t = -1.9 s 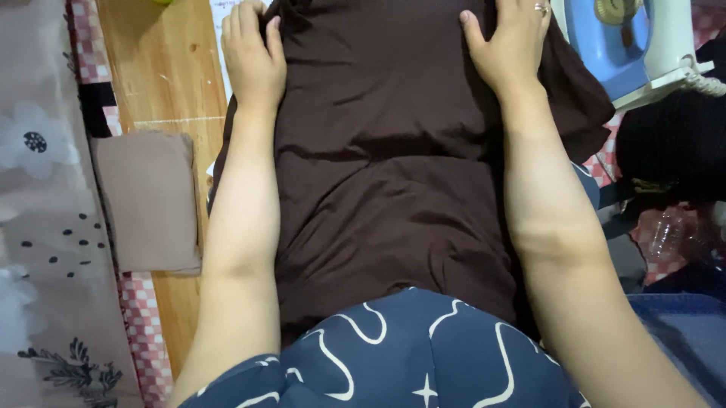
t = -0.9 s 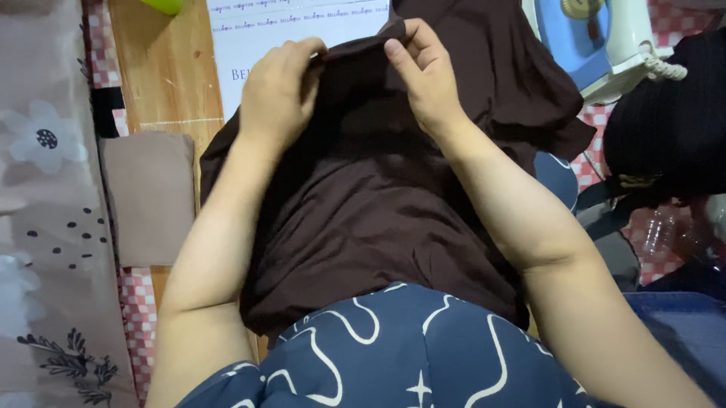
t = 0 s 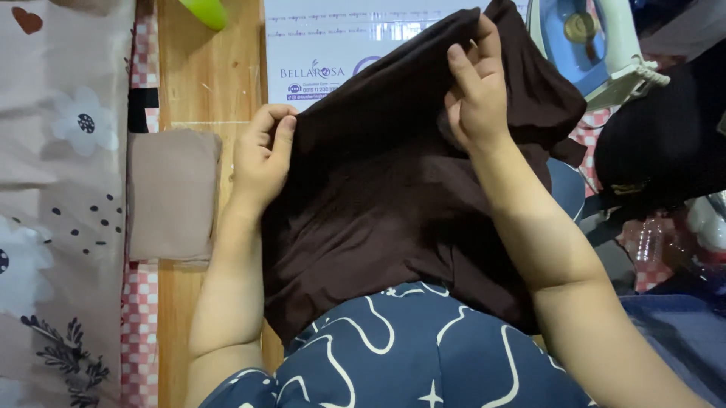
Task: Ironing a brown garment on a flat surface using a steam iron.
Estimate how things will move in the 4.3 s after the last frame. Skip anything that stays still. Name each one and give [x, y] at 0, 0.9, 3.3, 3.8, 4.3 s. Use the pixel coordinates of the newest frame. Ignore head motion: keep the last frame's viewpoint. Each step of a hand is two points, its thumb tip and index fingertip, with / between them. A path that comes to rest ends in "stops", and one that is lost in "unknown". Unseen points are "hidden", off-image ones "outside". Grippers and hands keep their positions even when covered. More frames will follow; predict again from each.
dark brown garment: [408, 170] [389, 126] hidden hidden [427, 62]
left hand: [289, 119]/[296, 120] [243, 36]/[234, 39] unknown
right hand: [453, 50]/[469, 14] outside unknown

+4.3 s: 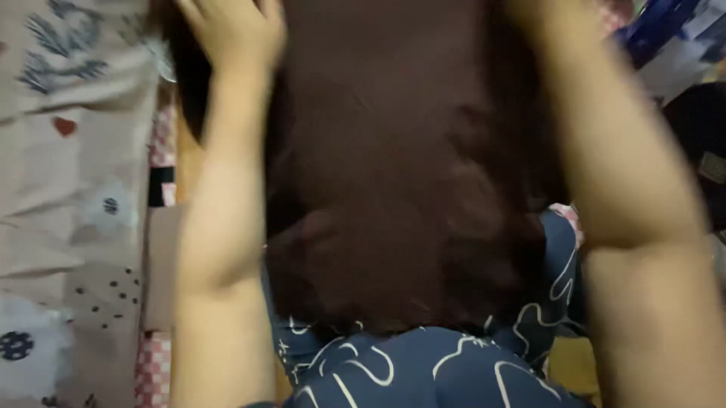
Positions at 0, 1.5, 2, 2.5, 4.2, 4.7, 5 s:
dark brown garment: [403, 142] [387, 131] [385, 128] [383, 124] [388, 136] [384, 132] [385, 129]
blue and white steam iron: [563, 117] [563, 117] [563, 117] [563, 117] [454, 294] stops
left hand: [292, 17]/[269, 8] [341, 78]/[321, 64] unknown

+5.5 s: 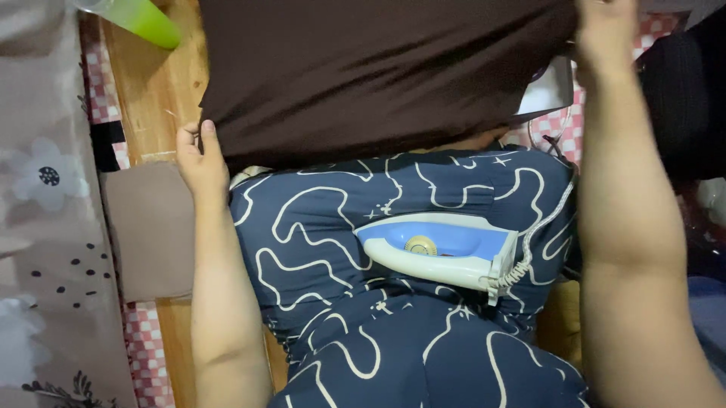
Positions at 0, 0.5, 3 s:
dark brown garment: [380, 57] [387, 61] [366, 75]
left hand: [208, 125]/[210, 127] [248, 142]/[244, 138] [220, 122]/[196, 90]
right hand: [570, 7]/[570, 15] [565, 47]/[564, 25] [503, 26]/[514, 43]

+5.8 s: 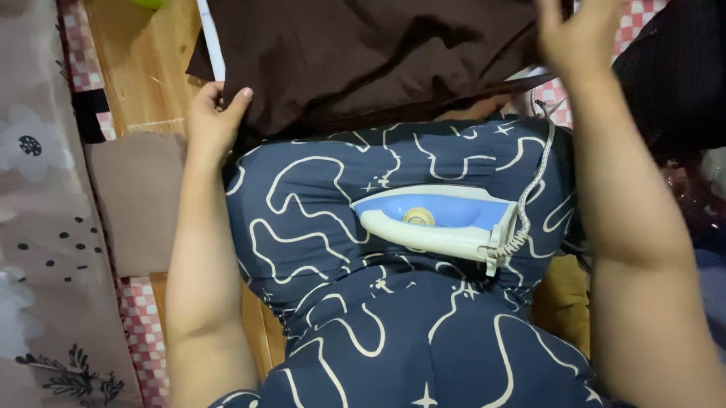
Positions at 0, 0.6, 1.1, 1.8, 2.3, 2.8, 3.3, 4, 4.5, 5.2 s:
dark brown garment: [380, 51] [378, 56] [385, 45] [377, 40] [378, 5] stops
blue and white steam iron: [438, 222] [438, 222] [438, 222] [438, 222] [438, 222] [438, 222] [438, 222] [440, 229] [410, 17] [421, 3]
left hand: [245, 92]/[239, 91] [209, 99]/[204, 93] [239, 83]/[225, 78] [219, 99]/[198, 84] [341, 17]/outside [264, 22]/outside [361, 57]/[336, 0] [327, 77]/[293, 24] [335, 46]/[315, 3] [347, 48]/outside

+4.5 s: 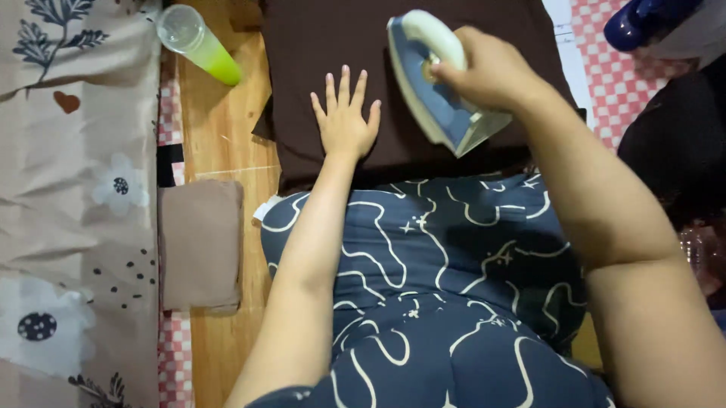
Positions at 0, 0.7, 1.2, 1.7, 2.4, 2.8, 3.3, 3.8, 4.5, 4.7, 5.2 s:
blue and white steam iron: [442, 82] [451, 72] [535, 80] [441, 96] [447, 86] [485, 77] [453, 97] [481, 80] [455, 93] [454, 95] [487, 63]
left hand: [377, 104]/[364, 72] [388, 105]/[363, 69] [391, 109]/[364, 74] [389, 114]/[364, 81] [388, 109]/[366, 74] [384, 108]/[365, 77] stops
right hand: [434, 69]/[451, 57] [442, 56]/[447, 2] [524, 62]/outside [432, 80]/[433, 29] [440, 67]/[433, 22] [476, 54]/outside [445, 87]/[446, 16] [477, 57]/[499, 0] [443, 81]/[450, 22] [441, 83]/[454, 22] [494, 21]/outside

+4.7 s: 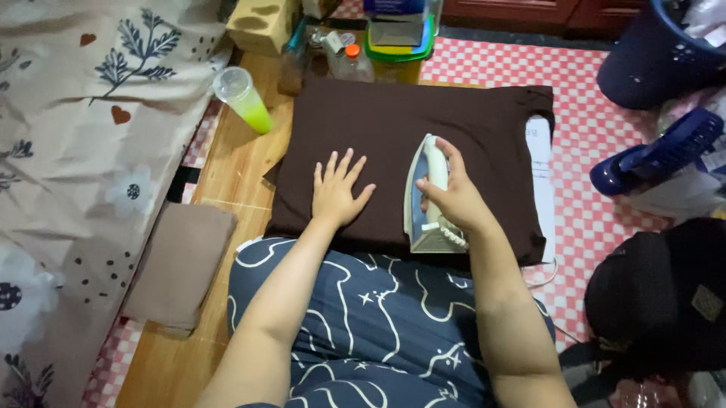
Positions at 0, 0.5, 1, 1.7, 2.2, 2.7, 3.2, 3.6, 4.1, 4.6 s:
blue and white steam iron: [432, 195] [471, 175] [435, 183] [493, 183] [431, 184] [430, 188] [429, 188] [440, 187] [497, 188] [423, 193]
right hand: [419, 183]/[440, 140] [478, 146]/[522, 125] [429, 171]/[457, 127] [496, 154]/[538, 131] [427, 168]/[455, 128] [421, 180]/[445, 135] [418, 178]/[443, 132] [431, 172]/[459, 129] [497, 171]/[530, 131] [408, 189]/[426, 138]

